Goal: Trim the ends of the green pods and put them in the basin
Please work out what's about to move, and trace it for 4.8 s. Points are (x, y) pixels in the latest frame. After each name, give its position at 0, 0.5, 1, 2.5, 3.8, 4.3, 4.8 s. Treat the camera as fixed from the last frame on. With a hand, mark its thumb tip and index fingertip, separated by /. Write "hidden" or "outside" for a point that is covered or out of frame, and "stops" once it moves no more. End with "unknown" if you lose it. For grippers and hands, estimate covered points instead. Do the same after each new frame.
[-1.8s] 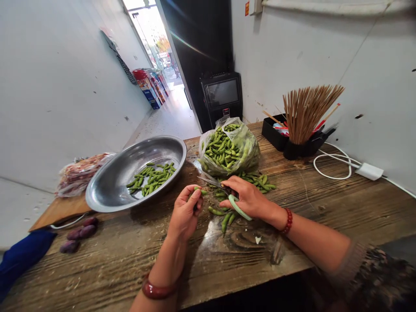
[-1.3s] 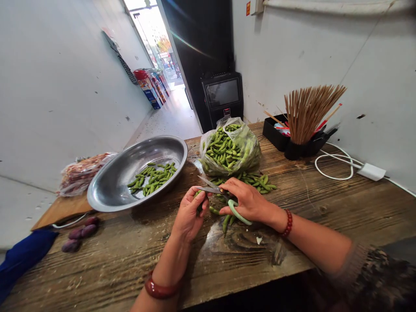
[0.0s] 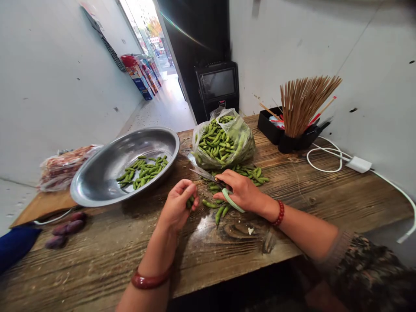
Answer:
small handful of green pods: (190, 201) (201, 200) (187, 192) (184, 188) (194, 197) stops
left hand: (198, 186)/(195, 190) (211, 202)/(211, 201) (203, 190)/(201, 186) (195, 185)/(191, 185) (200, 185)/(200, 186) (204, 190)/(203, 186) (205, 192)/(207, 188)
right hand: (215, 197)/(214, 181) (216, 197)/(214, 181) (214, 207)/(210, 185) (215, 200)/(215, 186) (216, 203)/(212, 187) (216, 204)/(211, 186) (215, 208)/(211, 188)

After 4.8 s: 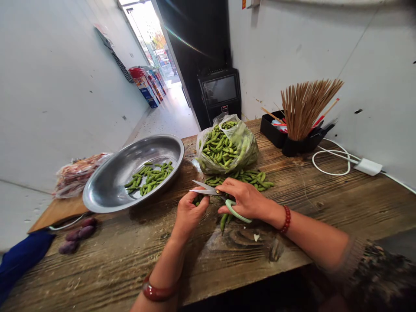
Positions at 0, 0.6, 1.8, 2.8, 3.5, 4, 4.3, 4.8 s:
scissors with pale green handles: (220, 194) (221, 195) (230, 189) (230, 185) (221, 195) stops
small handful of green pods: (198, 200) (198, 201) (139, 167) hidden hidden hidden hidden hidden
small handful of green pods: hidden hidden hidden (203, 187) (197, 196) stops
left hand: (210, 198)/(212, 193) (211, 196)/(214, 193) (154, 164)/(150, 161) (207, 192)/(206, 186) (209, 196)/(210, 193) stops
right hand: (220, 213)/(216, 193) (221, 213)/(216, 192) (221, 196)/(220, 180) (222, 193)/(221, 177) (221, 213)/(214, 191) (221, 211)/(215, 193) (222, 209)/(216, 194) (223, 209)/(219, 198)

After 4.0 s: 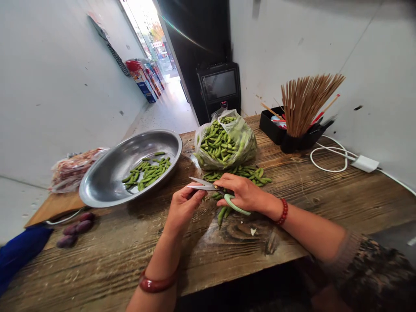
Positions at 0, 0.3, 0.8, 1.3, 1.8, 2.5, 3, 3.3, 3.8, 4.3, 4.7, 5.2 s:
scissors with pale green handles: (219, 190) (219, 190) (220, 191) (220, 187) (219, 189) (220, 188) (227, 179) (228, 178) (227, 179) (221, 185) stops
small handful of green pods: (194, 192) (195, 191) (195, 190) (193, 186) (197, 188) (200, 188) (202, 191) (203, 191) (204, 191) (200, 186) (197, 189) (197, 190)
left hand: (206, 191)/(208, 188) (205, 192)/(208, 188) (205, 193)/(206, 189) (198, 188)/(192, 185) (205, 191)/(200, 186) (205, 190)/(198, 186) (208, 185)/(208, 190) (218, 192)/(223, 191) (216, 192)/(212, 190) (206, 188)/(204, 184) (204, 185)/(206, 184) (209, 188)/(209, 187)
right hand: (219, 206)/(212, 188) (219, 204)/(214, 190) (221, 204)/(217, 193) (218, 205)/(215, 184) (218, 208)/(214, 186) (220, 202)/(216, 190) (221, 188)/(221, 175) (221, 186)/(220, 173) (221, 188)/(220, 174) (220, 200)/(216, 181) (220, 203)/(216, 185) (219, 206)/(215, 185)

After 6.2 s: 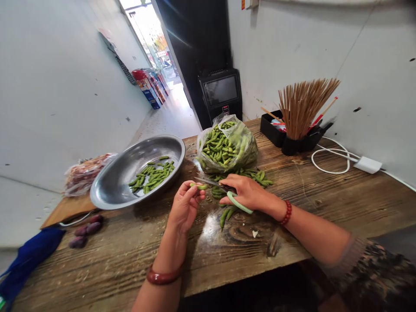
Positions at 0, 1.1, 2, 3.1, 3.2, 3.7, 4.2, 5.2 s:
small handful of green pods: (200, 188) (196, 192) (196, 193) (199, 193) (198, 191) (197, 193) (198, 192) (195, 200)
left hand: (199, 187)/(194, 186) (207, 189)/(208, 187) (207, 190)/(209, 192) (213, 193)/(210, 193) (208, 190)/(206, 190) (208, 190)/(209, 189) (209, 191)/(209, 190) (202, 187)/(200, 183)
right hand: (221, 204)/(219, 187) (223, 207)/(217, 187) (223, 203)/(220, 193) (222, 195)/(220, 183) (222, 197)/(220, 183) (223, 208)/(217, 188) stops

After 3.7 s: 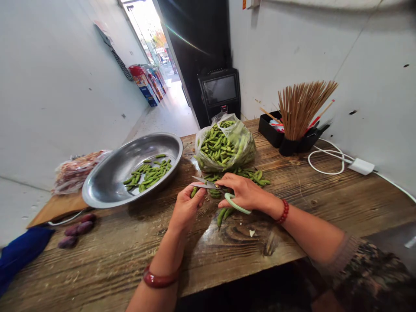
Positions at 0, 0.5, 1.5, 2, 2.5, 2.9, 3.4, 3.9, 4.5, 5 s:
scissors with pale green handles: (220, 189) (221, 190) (219, 189) (219, 189) (219, 190) (220, 188) (227, 181) (226, 184) (224, 183) (219, 189)
small handful of green pods: (194, 192) (195, 191) (192, 199) (197, 200) (197, 201) (199, 198) (206, 202) (215, 211) (199, 192) (192, 192)
left hand: (206, 189)/(206, 188) (207, 190)/(207, 190) (199, 186)/(198, 182) (204, 188)/(203, 186) (205, 187)/(203, 186) (207, 188)/(206, 188) (215, 192)/(213, 200) (224, 219)/(221, 216) (212, 194)/(206, 195) (204, 189)/(203, 186)
right hand: (221, 207)/(215, 187) (221, 205)/(217, 191) (220, 205)/(215, 186) (219, 205)/(214, 187) (219, 204)/(215, 189) (221, 200)/(219, 190) (222, 191)/(221, 178) (222, 193)/(219, 179) (220, 195)/(218, 180) (220, 208)/(214, 187)

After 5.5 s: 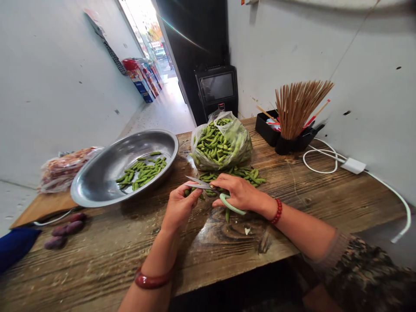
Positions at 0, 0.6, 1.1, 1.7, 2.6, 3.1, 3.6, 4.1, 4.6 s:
scissors with pale green handles: (215, 189) (215, 189) (216, 186) (215, 187) (216, 188) (217, 186) (225, 173) (251, 145) (248, 148)
small handful of green pods: (189, 192) (188, 191) (183, 193) (193, 197) (188, 195) (187, 196) (125, 160) hidden hidden
loose heap of green pods: (235, 178) (235, 178) (235, 178) (235, 178) (235, 178) (235, 178) (235, 178) (241, 181) (222, 181)
left hand: (202, 190)/(202, 187) (201, 189)/(199, 187) (188, 183)/(182, 184) (202, 186)/(199, 187) (199, 185)/(196, 190) (193, 184)/(190, 187) (140, 156)/(138, 160) (233, 191)/(238, 188) (254, 186)/(258, 178)
right hand: (214, 207)/(209, 187) (214, 203)/(211, 191) (213, 205)/(211, 184) (212, 209)/(210, 185) (212, 205)/(212, 188) (214, 200)/(213, 187) (216, 182)/(218, 170) (238, 152)/(239, 141) (236, 154)/(236, 144)

